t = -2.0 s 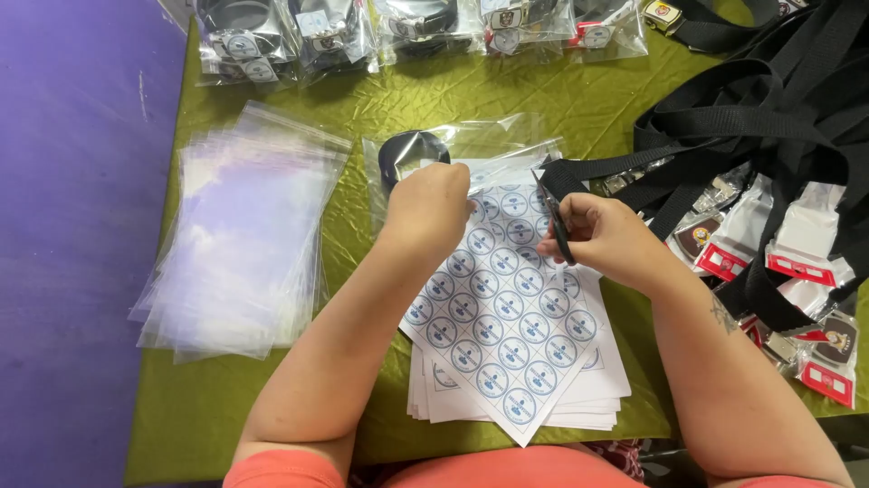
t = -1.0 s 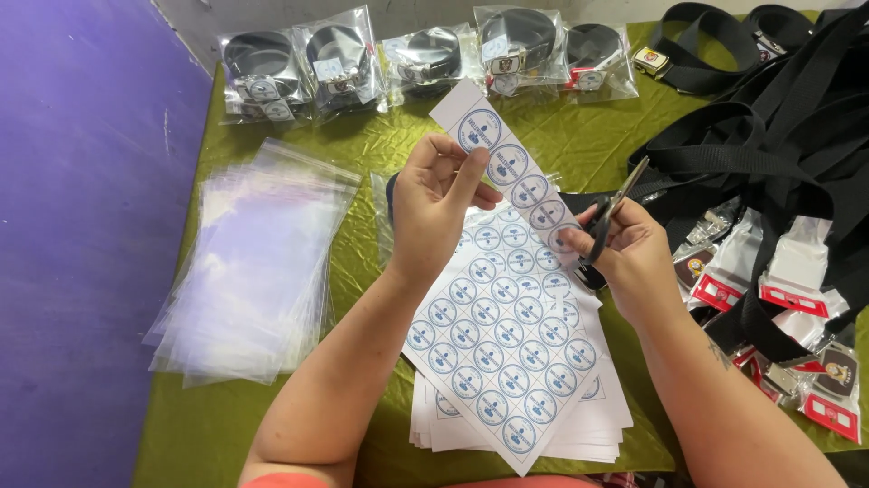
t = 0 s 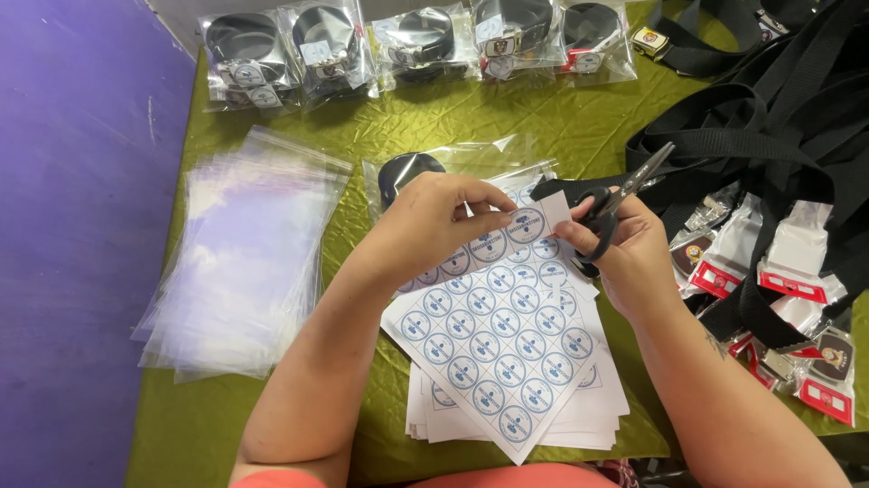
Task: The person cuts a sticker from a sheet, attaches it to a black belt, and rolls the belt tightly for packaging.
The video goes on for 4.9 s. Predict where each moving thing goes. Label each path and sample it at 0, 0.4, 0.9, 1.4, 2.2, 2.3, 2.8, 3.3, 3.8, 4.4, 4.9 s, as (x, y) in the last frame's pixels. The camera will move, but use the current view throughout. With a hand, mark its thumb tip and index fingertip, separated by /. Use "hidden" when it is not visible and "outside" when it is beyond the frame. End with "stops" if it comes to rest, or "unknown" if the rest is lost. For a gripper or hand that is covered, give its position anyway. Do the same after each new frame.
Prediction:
black-handled scissors: (621, 194) (632, 198) (651, 194) (567, 257) (584, 256) (584, 257) (585, 261) (587, 261) (586, 259) (578, 254) (570, 257)
strip of round logo stickers: (486, 245) (518, 213) (511, 191) (432, 178) (493, 194) (495, 195) (495, 198) (496, 199) (491, 198) (491, 200) (481, 209)
left hand: (504, 221)/(511, 208) (516, 210)/(512, 204) (559, 207)/(556, 214) (503, 177)/(504, 170) (529, 199)/(527, 187) (530, 200)/(527, 189) (530, 204)/(525, 190) (532, 208)/(528, 192) (531, 211)/(525, 193) (531, 213)/(524, 193) (534, 224)/(526, 201)
right hand: (554, 227)/(572, 215) (566, 215)/(587, 209) (588, 199)/(610, 196) (553, 304)/(527, 269) (568, 303)/(538, 263) (568, 304)/(539, 262) (574, 311)/(540, 268) (573, 313)/(539, 266) (567, 303)/(543, 270) (549, 295)/(543, 280) (537, 296)/(542, 287)

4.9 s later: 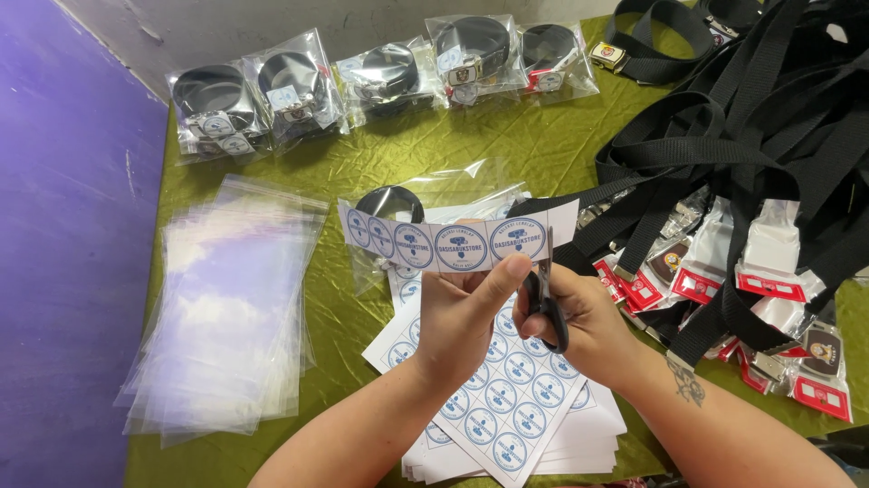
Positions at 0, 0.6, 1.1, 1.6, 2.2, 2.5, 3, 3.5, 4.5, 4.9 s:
black-handled scissors: (546, 285) (538, 282) (540, 279) (560, 265) (619, 238) (646, 233) (537, 292) (546, 295) (545, 292) (542, 287)
strip of round logo stickers: (454, 244) (427, 253) (431, 255) (437, 250) (455, 245) (499, 222) (439, 234) (467, 237) stops
left hand: (506, 255)/(498, 230) (511, 260)/(502, 232) (516, 262)/(507, 232) (520, 260)/(511, 228) (528, 254)/(518, 220) (529, 248)/(528, 236) (498, 250)/(501, 230) (517, 257)/(529, 258) (521, 263)/(535, 278) (514, 255)/(531, 258)
right hand: (517, 327)/(523, 316) (512, 328)/(516, 314) (512, 315)/(518, 308) (525, 294)/(532, 293) (569, 264)/(563, 250) (591, 239)/(590, 246) (527, 352)/(496, 305) (536, 349)/(510, 303) (525, 342)/(511, 312) (518, 333)/(513, 319)

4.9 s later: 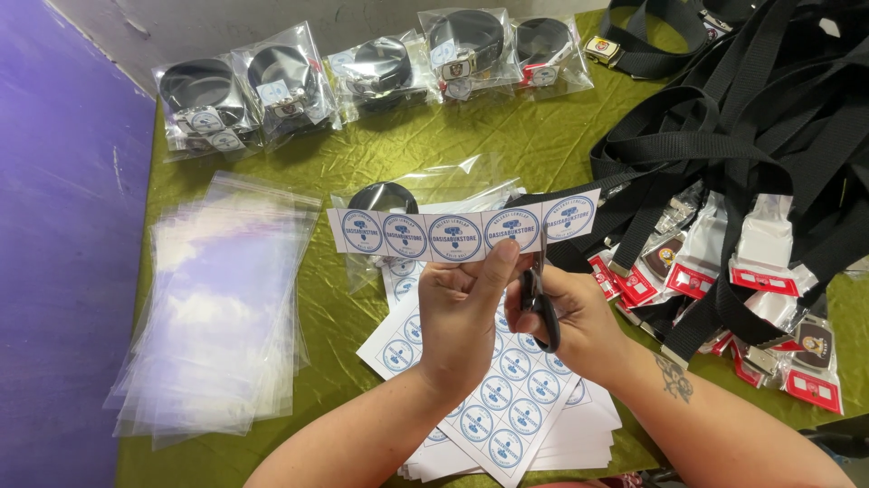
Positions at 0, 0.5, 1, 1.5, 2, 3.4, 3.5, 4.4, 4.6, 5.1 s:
black-handled scissors: (539, 281) (534, 283) (532, 284) (531, 279) (531, 270) (497, 324) stops
strip of round logo stickers: (459, 236) (455, 241) (446, 251) (443, 255) (430, 243) (420, 326) stops
single square logo sticker: hidden (559, 220) (563, 232) (562, 230) (558, 234) (513, 235) (532, 211) (499, 144) (498, 138) (570, 167)
coiled black belt in clear plastic bag: (383, 203) (383, 203) (383, 203) (383, 203) (383, 203) (383, 203) (383, 203) (380, 216) (380, 216) (397, 220)
left hand: (511, 249)/(528, 251) (504, 254)/(517, 244) (512, 263)/(521, 256) (512, 270)/(520, 265) (521, 264)/(529, 273) (496, 341)/(509, 330) (503, 343)/(514, 329) (396, 273)/(388, 233) (393, 271)/(391, 235) (401, 272)/(388, 230)
right hand: (514, 327)/(510, 313) (512, 327)/(515, 319) (506, 328)/(512, 319) (506, 320)/(512, 315) (504, 308)/(509, 312) (521, 238)/(522, 236) (543, 212)/(544, 215) (504, 146)/(508, 154) (506, 141)/(504, 147) (583, 168)/(591, 174)

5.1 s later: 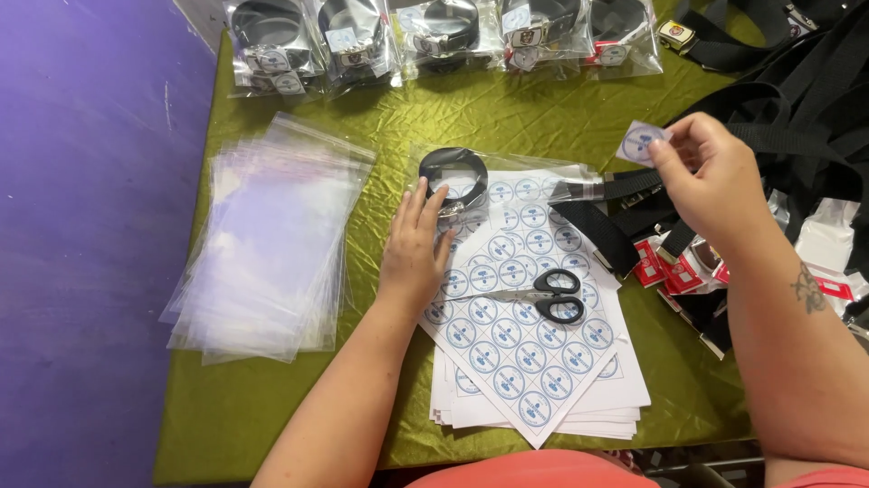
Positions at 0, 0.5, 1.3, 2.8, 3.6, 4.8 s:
single square logo sticker: (642, 144) (577, 170) (478, 209) (447, 192) (428, 202) (432, 199)
left hand: (450, 231)/(444, 188) (445, 232)/(431, 183) (439, 230)/(421, 183) (456, 223)/(408, 171) (457, 226)/(413, 172) (467, 230)/(432, 176)
right hand: (656, 146)/(662, 153) (586, 169)/(586, 164) (498, 213)/(491, 207) (466, 186)/(464, 192) (446, 194)/(444, 197) (441, 189)/(437, 198)

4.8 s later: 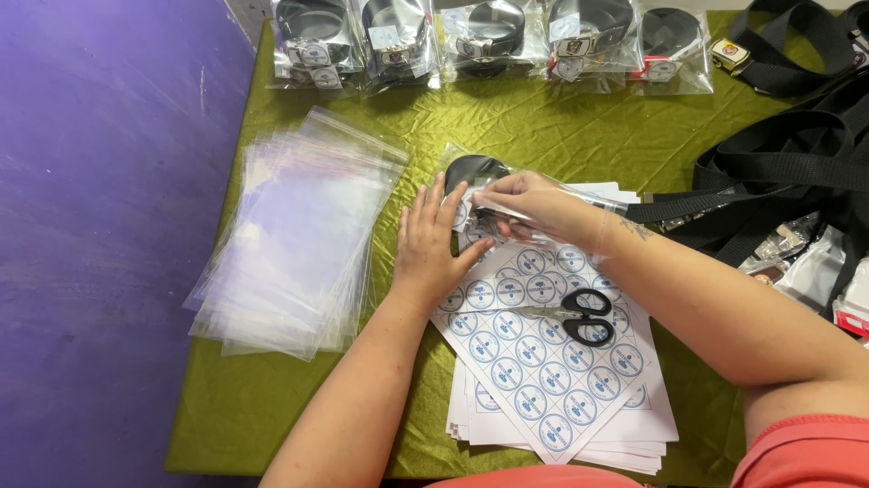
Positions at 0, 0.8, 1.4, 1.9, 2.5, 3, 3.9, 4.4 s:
single square logo sticker: (463, 207) (477, 225) (495, 226) (534, 220) (549, 267) (553, 258) (552, 259) (557, 266)
coiled black belt in clear plastic bag: (478, 187) (472, 195) (478, 198) (494, 201) (500, 265) stops
left hand: (495, 241)/(463, 183) (462, 186)/(430, 153) (463, 155)/(462, 153) (465, 162)/(461, 176) (463, 216)/(463, 219) (453, 212)/(454, 219) stops
right hand: (473, 198)/(467, 206) (599, 230)/(592, 219) (526, 213)/(526, 218) (561, 188)/(559, 196) (572, 226)/(567, 227) (582, 219)/(576, 216) (579, 215)/(574, 215) (584, 217)/(601, 201)

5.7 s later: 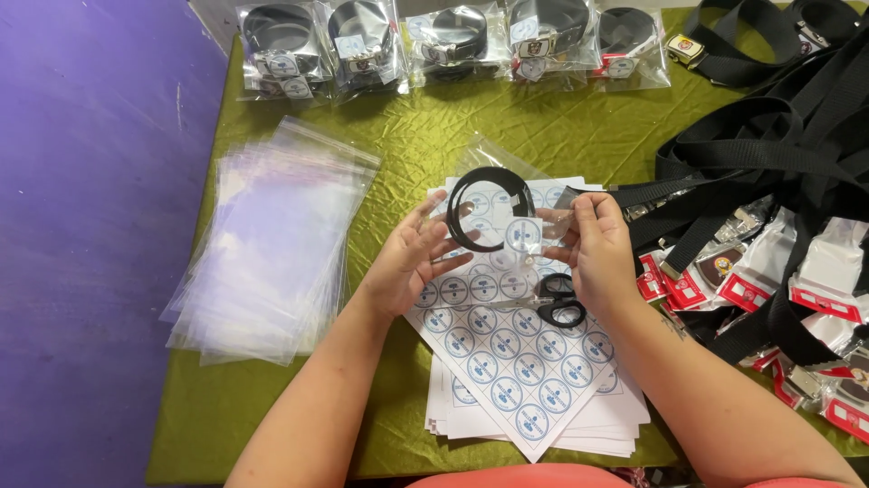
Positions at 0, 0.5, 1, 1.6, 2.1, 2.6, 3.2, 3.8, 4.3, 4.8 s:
single square logo sticker: (523, 236) (483, 256) (484, 257) (562, 152) outside (636, 24) (638, 26) (638, 26) (638, 26) hidden
coiled black belt in clear plastic bag: (490, 214) (476, 221) (480, 225) (561, 120) outside (641, 19) (633, 32) stops
left hand: (446, 226)/(447, 194) (439, 216)/(439, 189) (445, 217)/(447, 218) (425, 207)/(432, 204) (430, 222)/(433, 208) (428, 225)/(433, 216) (431, 226)/(435, 218) (437, 227)/(440, 220) (443, 229)/(442, 220) (455, 230)/(455, 221)
right hand: (585, 198)/(578, 204) (520, 238)/(511, 222) (511, 240)/(498, 239) (591, 149)/(586, 150) outside/(697, 1) (654, 21)/(658, 37) (674, 6)/(697, 3) (600, 14)/outside outside (733, 204)/(704, 184)

